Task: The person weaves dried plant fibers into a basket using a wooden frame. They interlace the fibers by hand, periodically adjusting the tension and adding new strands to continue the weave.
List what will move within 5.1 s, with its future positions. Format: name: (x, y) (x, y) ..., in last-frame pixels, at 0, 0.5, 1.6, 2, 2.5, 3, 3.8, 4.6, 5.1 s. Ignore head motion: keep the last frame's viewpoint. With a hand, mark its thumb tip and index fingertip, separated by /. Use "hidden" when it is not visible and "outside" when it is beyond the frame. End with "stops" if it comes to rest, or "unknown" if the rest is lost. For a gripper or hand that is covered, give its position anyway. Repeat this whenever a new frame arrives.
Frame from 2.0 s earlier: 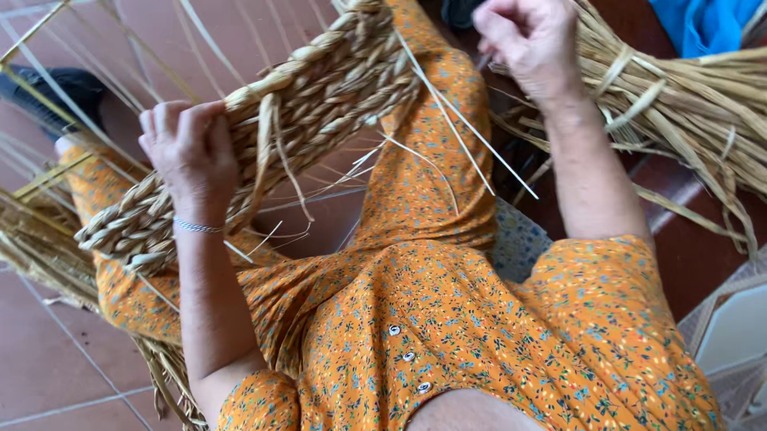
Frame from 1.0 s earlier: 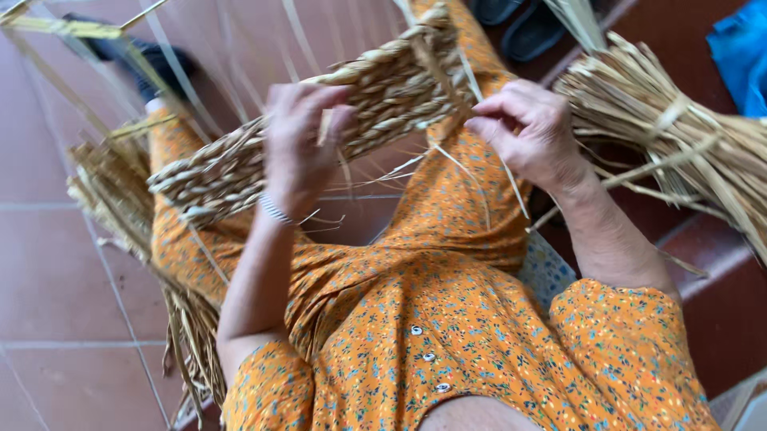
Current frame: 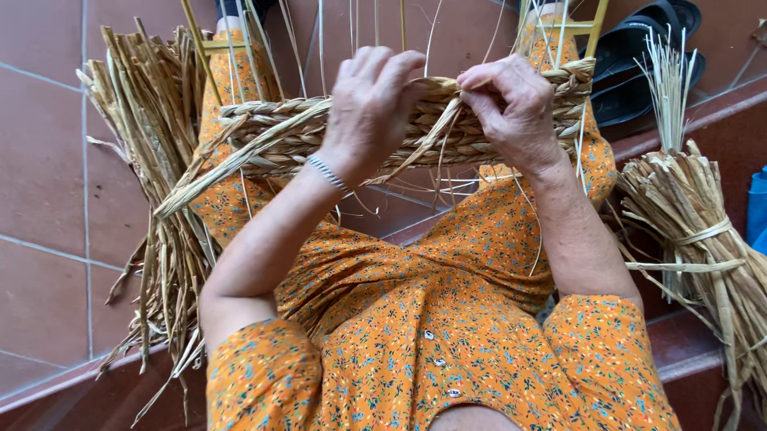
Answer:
dried fiber strand: (258, 147) (271, 144) (363, 135) (278, 204) (336, 204) (336, 204) (320, 16) (333, 44) (341, 60)
left hand: (419, 87)/(417, 75) (452, 100)/(447, 83) (430, 27)/(425, 48) (394, 68)/(407, 79) (387, 97)/(380, 72) (377, 93)/(363, 84) (401, 101)/(410, 89) (400, 42)/(387, 3) (343, 107)/(333, 85)
right hand: (461, 88)/(467, 85) (454, 65)/(462, 58) (455, 75)/(453, 73) (445, 71)/(444, 67) (428, 78)/(430, 77) (429, 63)/(442, 52) (422, 75)/(425, 66) (419, 73)/(407, 69) (413, 70)/(411, 56)

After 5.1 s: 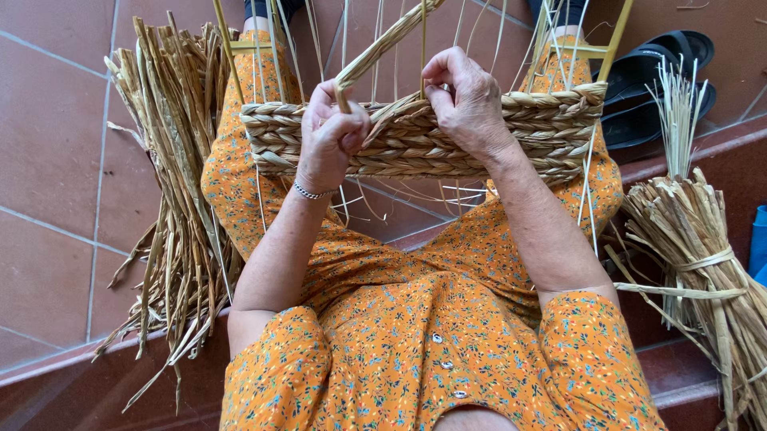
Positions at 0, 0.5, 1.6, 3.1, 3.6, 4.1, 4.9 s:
woven fiber basket on frame: (422, 134) (433, 129) (431, 159) (447, 168) (450, 162) (466, 143) (438, 151)
dried fiber strand: (360, 66) (294, 57) (252, 155) (271, 205) (281, 187) (352, 160) (340, 194)
left hand: (358, 111)/(350, 89) (266, 98)/(240, 81) (220, 140)/(248, 119) (414, 152)/(424, 142) (392, 127)/(384, 122) unknown
right hand: (428, 81)/(428, 67) (615, 78)/(625, 71) (621, 87)/(612, 86) (437, 112)/(431, 101) (436, 107)/(439, 107) (474, 97)/(482, 103) (458, 100)/(466, 79)

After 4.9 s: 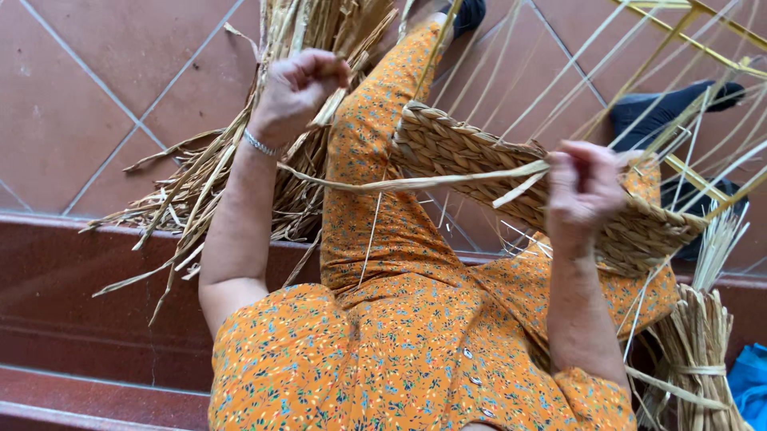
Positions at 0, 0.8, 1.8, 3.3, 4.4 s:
dried fiber strand: (413, 183) (380, 193) (348, 193) hidden hidden
dried fiber strand: (330, 105) (149, 54) (385, 98) (436, 88) (354, 149)
left hand: (335, 80)/(342, 71) (252, 3)/outside (513, 157)/(511, 147) (490, 99)/(487, 102) (404, 149)/(414, 144)
right hand: (555, 151)/(571, 137) (432, 184)/(433, 167) (532, 154)/(539, 155) (518, 140)/(518, 132) (497, 129)/(495, 124)

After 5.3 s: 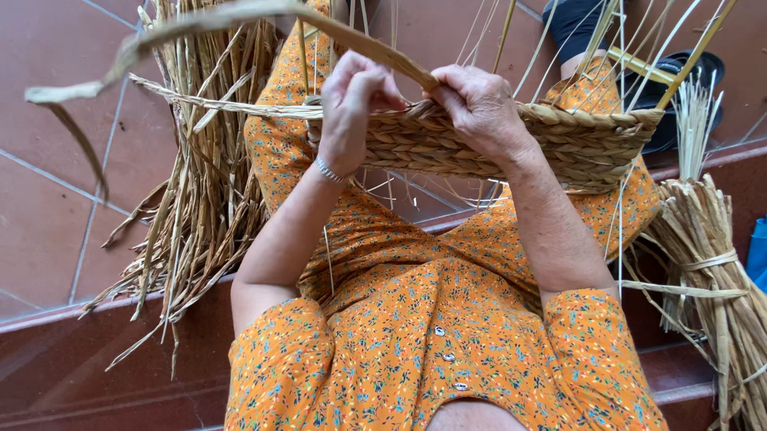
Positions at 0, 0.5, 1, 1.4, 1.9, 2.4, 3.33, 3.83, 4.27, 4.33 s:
woven fiber basket on frame: (479, 140) (479, 140) (483, 138) (478, 134) (482, 135) (481, 139) (497, 134) (499, 130) (479, 137) (478, 138)
dried fiber strand: (240, 12) (256, 106) (249, 114) (297, 103) (265, 107) (257, 157) (324, 145) (325, 143) (321, 138) (336, 131)
dried fiber strand: hidden hidden hidden hidden hidden hidden hidden (226, 67) (280, 118) (291, 124)
left hand: (380, 66)/(385, 70) (350, 109)/(337, 87) (335, 122)/(336, 119) (313, 93)/(317, 81) (400, 38)/(396, 43) (367, 105)/(367, 68) (238, 65)/(224, 58) (232, 64)/(224, 61) (314, 114)/(316, 96) (332, 121)/(333, 101)
right hand: (432, 88)/(427, 81) (418, 92)/(423, 95) (407, 88)/(402, 81) (412, 97)/(412, 86) (422, 91)/(417, 81) (410, 93)/(408, 93) (429, 87)/(437, 83) (433, 86)/(442, 82) (430, 107)/(445, 47) (422, 106)/(432, 45)

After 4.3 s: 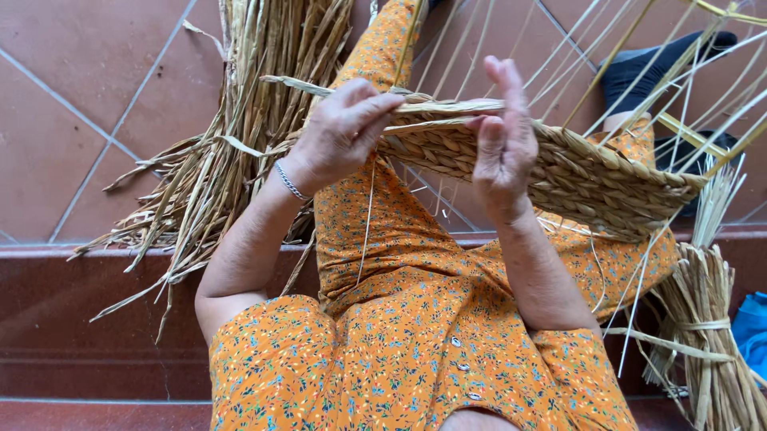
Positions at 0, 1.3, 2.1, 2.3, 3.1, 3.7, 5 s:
dried fiber strand: (395, 127) (337, 140) (304, 143) (271, 67) (271, 12) (308, 88) hidden
dried fiber strand: (354, 110) (326, 90) (330, 81) (288, 56) (293, 152) (289, 154) hidden
left hand: (391, 117)/(397, 98) (464, 120)/(459, 108) (380, 124)/(385, 116) (394, 89)/(399, 79) (400, 87)/(429, 101) (405, 148)/(391, 113) (373, 82)/(404, 105)
right hand: (488, 123)/(510, 68) (482, 135)/(488, 129) (469, 87)/(463, 69) (461, 114)/(462, 99) (456, 95)/(455, 91) (464, 85)/(484, 72) (448, 90)/(451, 77)

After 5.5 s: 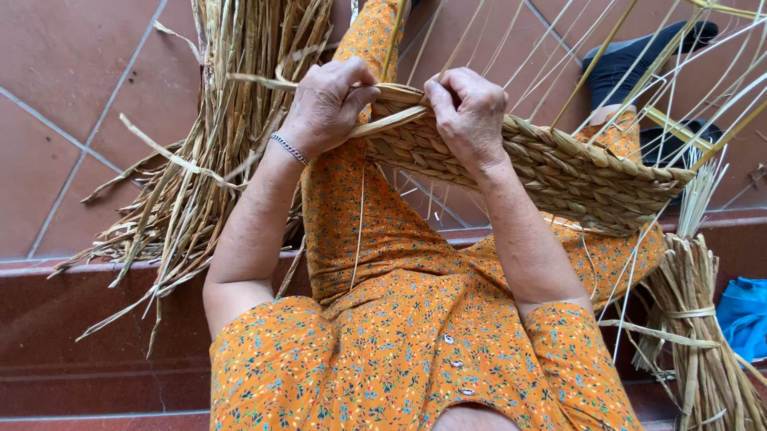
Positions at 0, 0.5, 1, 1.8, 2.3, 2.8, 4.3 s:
left hand: (379, 91)/(371, 80) (343, 102)/(341, 98) (430, 54)/(421, 55) (378, 71)/(368, 28) (362, 124)/(353, 114) (375, 73)/(386, 41) (372, 36)/(372, 51)
right hand: (431, 79)/(433, 88) (416, 93)/(410, 76) (435, 89)/(429, 80) (416, 79)/(416, 80) (412, 69)/(412, 66) (411, 67)/(410, 59) (542, 129)/(538, 122)

